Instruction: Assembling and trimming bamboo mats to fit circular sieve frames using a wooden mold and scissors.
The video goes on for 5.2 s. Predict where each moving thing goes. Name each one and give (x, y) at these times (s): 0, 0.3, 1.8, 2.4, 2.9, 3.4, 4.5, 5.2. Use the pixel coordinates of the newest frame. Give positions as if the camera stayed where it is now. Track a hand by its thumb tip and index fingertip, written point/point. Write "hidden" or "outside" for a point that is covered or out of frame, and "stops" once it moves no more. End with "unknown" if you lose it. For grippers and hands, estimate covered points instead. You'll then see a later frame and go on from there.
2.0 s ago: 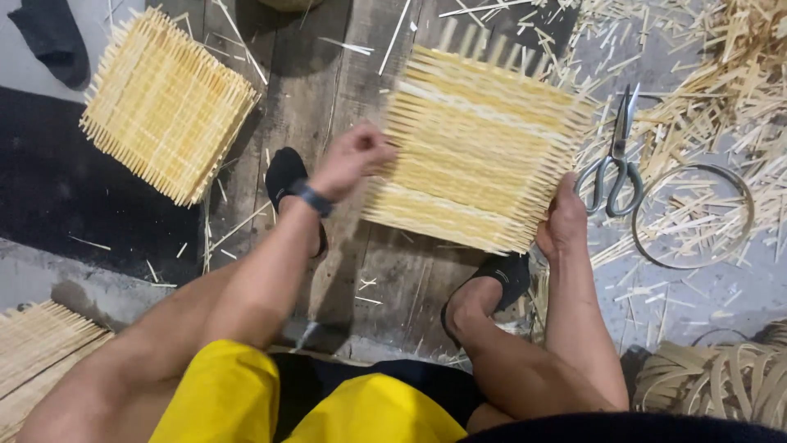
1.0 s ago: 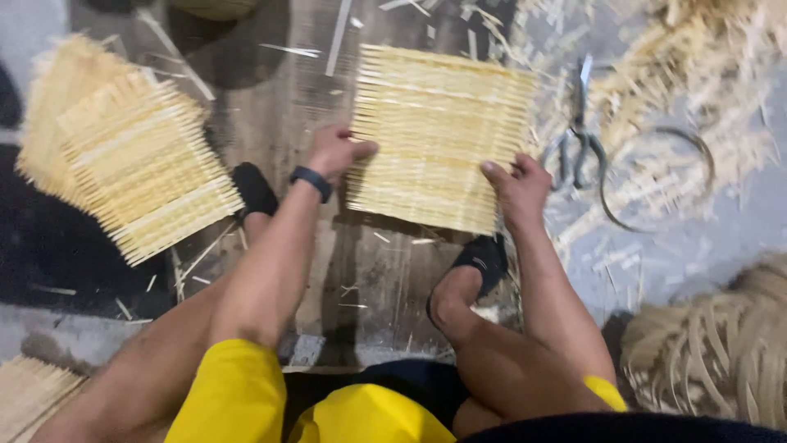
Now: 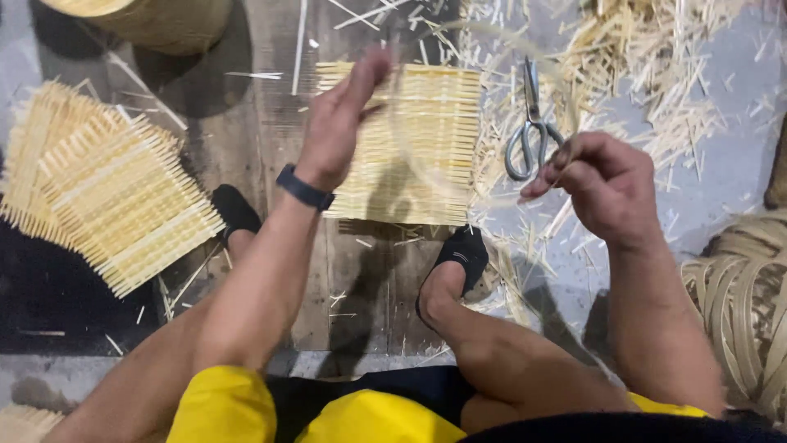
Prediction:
woven bamboo mat: (401, 143) (401, 143) (401, 143) (401, 143) (401, 143) (401, 143) (419, 166) (398, 143)
thin bamboo hoop: (484, 113) (446, 173) (393, 151) (396, 153) (401, 157) (404, 167) (419, 166) (396, 151)
left hand: (367, 85)/(372, 60) (360, 105)/(378, 133) (329, 138)/(324, 135) (339, 154)/(330, 146) (344, 159)/(335, 151) (349, 150)/(335, 137) (409, 81)/(399, 96) (377, 208)/(390, 201)
right hand: (566, 162)/(560, 159) (544, 100)/(520, 138) (453, 151)/(459, 146) (453, 152)/(458, 149) (458, 153)/(463, 151) (441, 168)/(454, 155) (449, 96)/(449, 100) (547, 174)/(557, 169)

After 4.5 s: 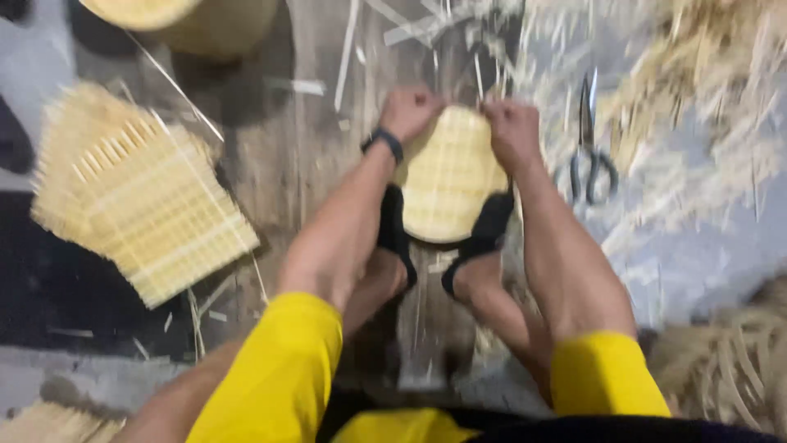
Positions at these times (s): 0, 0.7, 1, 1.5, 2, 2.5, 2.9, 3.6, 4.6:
woven bamboo mat: (450, 172) (431, 149) (414, 153) (432, 157) (444, 177) (454, 174) (456, 178) (456, 189) (458, 183)
thin bamboo hoop: (450, 172) (428, 155) (410, 159) (429, 155) (440, 174) (449, 172) (453, 176) (455, 184) (459, 183)
metal scissors: (587, 148) (587, 148) (571, 143) (574, 170) (500, 189) (519, 189) (524, 178) (522, 176) (540, 184)
round wooden mold with handle: hidden (429, 152) (410, 157) (431, 155) (442, 172) (452, 171) (454, 175) (457, 184) (460, 183)
left hand: (447, 86)/(434, 100) (405, 212)/(419, 207) (443, 163)/(382, 135) (458, 171)/(414, 109) (459, 196)/(433, 131) (476, 193)/(435, 136) (472, 200)/(445, 135) (452, 220)/(480, 153) (447, 210)/(488, 154)
right hand: (487, 103)/(485, 107) (581, 186)/(592, 181) (558, 186)/(580, 174) (538, 194)/(546, 205) (483, 200)/(490, 214) (514, 212)/(543, 202) (528, 196)/(554, 191) (527, 196)/(551, 186) (544, 199)/(565, 185)

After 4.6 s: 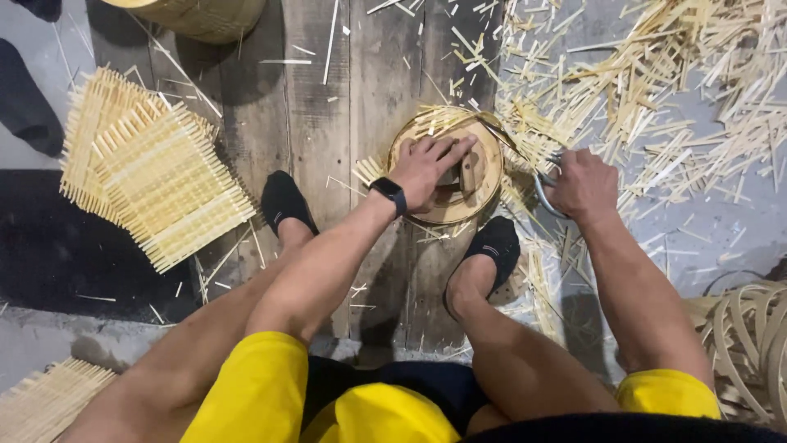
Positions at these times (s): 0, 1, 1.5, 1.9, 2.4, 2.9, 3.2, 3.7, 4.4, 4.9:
thin bamboo hoop: (445, 165) (443, 157) (445, 165) (438, 158) (443, 159) (438, 162) (436, 162) (443, 173) (443, 173) (445, 146)
metal scissors: (531, 162) (526, 150) (515, 145) (515, 146) (513, 140) (529, 153) (578, 149) (575, 142) stops
round wooden mold with handle: (446, 165) (444, 158) (446, 166) (440, 158) (443, 159) (439, 162) (436, 163) (443, 176) (443, 174) (446, 147)
left hand: (435, 193)/(470, 133) (447, 195)/(439, 119) (433, 198)/(462, 131) (454, 195)/(441, 118) (434, 200)/(466, 138) (451, 202)/(467, 134) (447, 140)/(434, 104) (453, 115)/(446, 114) (397, 159)/(391, 159) (416, 193)/(417, 190)
right hand: (541, 178)/(565, 162) (531, 174)/(561, 164) (525, 170)/(559, 159) (515, 171)/(551, 157) (519, 167)/(555, 157) (544, 174)/(558, 161) (558, 172)/(591, 161) (491, 164)/(492, 169) (491, 190)/(487, 199) (482, 182)/(477, 189)

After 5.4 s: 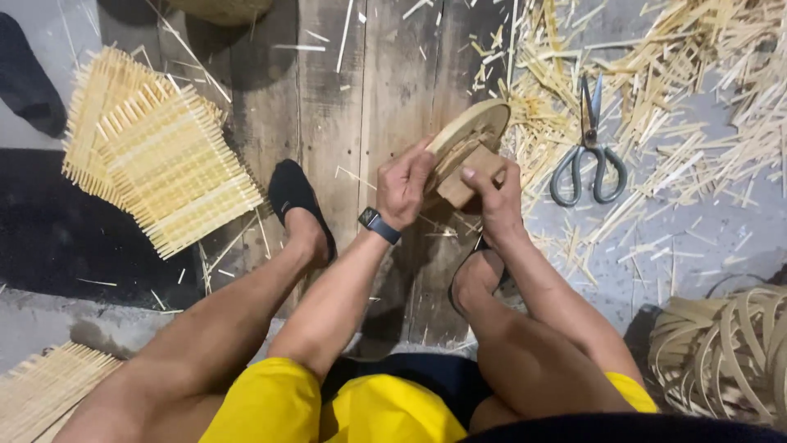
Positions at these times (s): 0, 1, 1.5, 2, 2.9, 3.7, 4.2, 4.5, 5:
woven bamboo mat with long protruding strips: (180, 172) (180, 172) (180, 172) (180, 172) (113, 180) (422, 145) (418, 138) (428, 127) (428, 127)
thin bamboo hoop: (465, 141) (416, 77) hidden hidden hidden hidden hidden hidden hidden
round wooden mold with handle: (469, 158) (497, 167) (498, 191) (495, 191) (432, 148) hidden hidden hidden hidden
large bundle of bamboo hoops: (721, 357) (721, 357) (721, 357) (721, 357) (721, 357) (721, 357) (721, 357) (721, 357) outside
left hand: (429, 156)/(430, 135) (412, 154)/(421, 127) outside (197, 2)/outside (143, 134)/(141, 138) (368, 151)/(362, 146) (362, 139)/(354, 130) (350, 128)/(318, 103) (328, 124)/(306, 110)
right hand: (467, 175)/(497, 157) (519, 190)/(509, 153) (543, 193)/(534, 183) (536, 183)/(532, 186) (491, 189)/(483, 190) (476, 162)/(485, 161) (506, 167)/(531, 151) outside (678, 336)/(656, 309)

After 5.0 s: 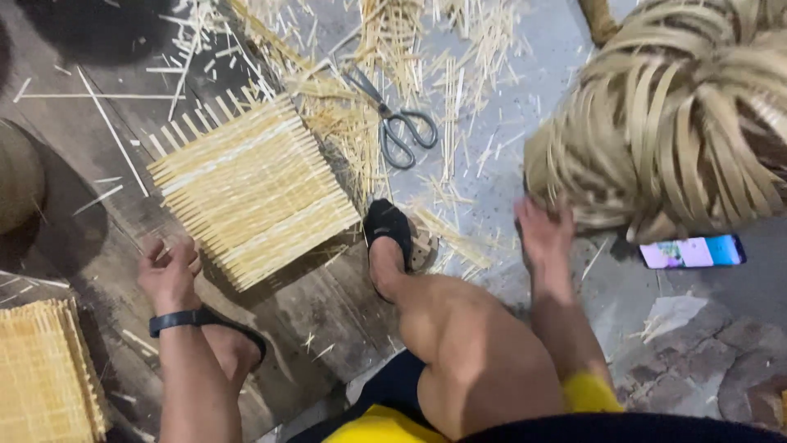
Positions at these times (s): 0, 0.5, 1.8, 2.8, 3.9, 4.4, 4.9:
metal scissors: (391, 118) (391, 118) (653, 270) (708, 202) (650, 299) (570, 352) (452, 238)
large bundle of bamboo hoops: (664, 123) (643, 105) (656, 131) (656, 131) (685, 135) (655, 161) (625, 150)
left hand: (185, 242)/(162, 244) (178, 249)/(158, 245) (110, 248)/(82, 246) (115, 250)/(94, 247) (544, 173)/(532, 121) (498, 152)/(470, 112) (479, 163)/(463, 158)
right hand: (565, 200)/(542, 190) (569, 147)/(529, 142) (656, 286)/(669, 277) (697, 208)/(702, 224) (643, 330)/(647, 326) (570, 374)/(576, 372) (449, 255)/(467, 239)

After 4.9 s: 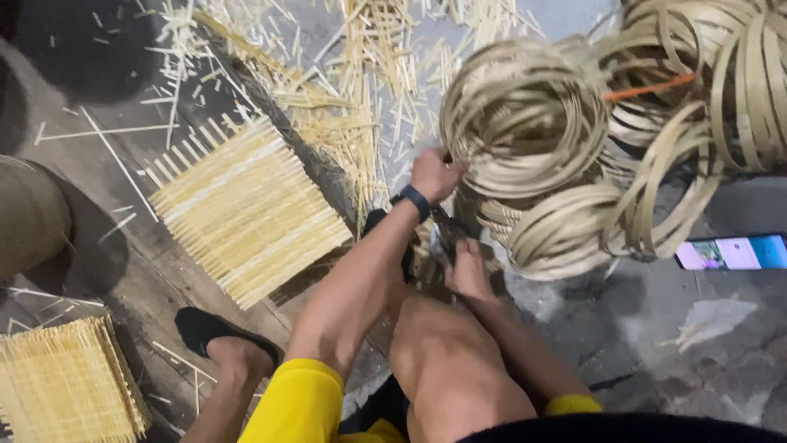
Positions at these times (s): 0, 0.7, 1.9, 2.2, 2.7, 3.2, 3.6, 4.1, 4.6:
large bundle of bamboo hoops: (627, 135) (594, 134) (559, 130) stops
thin bamboo hoop: hidden hidden (354, 143) (302, 209) (303, 337) (291, 342) (236, 294) (253, 271) (215, 254)
left hand: (466, 163)/(451, 158) (444, 204)/(437, 187) (286, 227)/(304, 188) (224, 260)/(241, 230) (157, 275)/(239, 266) (139, 283)/(204, 310) (112, 305)/(203, 280) (172, 275)/(203, 283) (150, 299)/(174, 295)
right hand: (446, 258)/(464, 241) (539, 53)/(543, 46) (473, 141)/(456, 201) (358, 193)/(344, 148) (254, 288)/(223, 296) (199, 308)/(193, 306) (197, 235)/(210, 209) (265, 194)/(276, 213) (272, 223)/(272, 210)

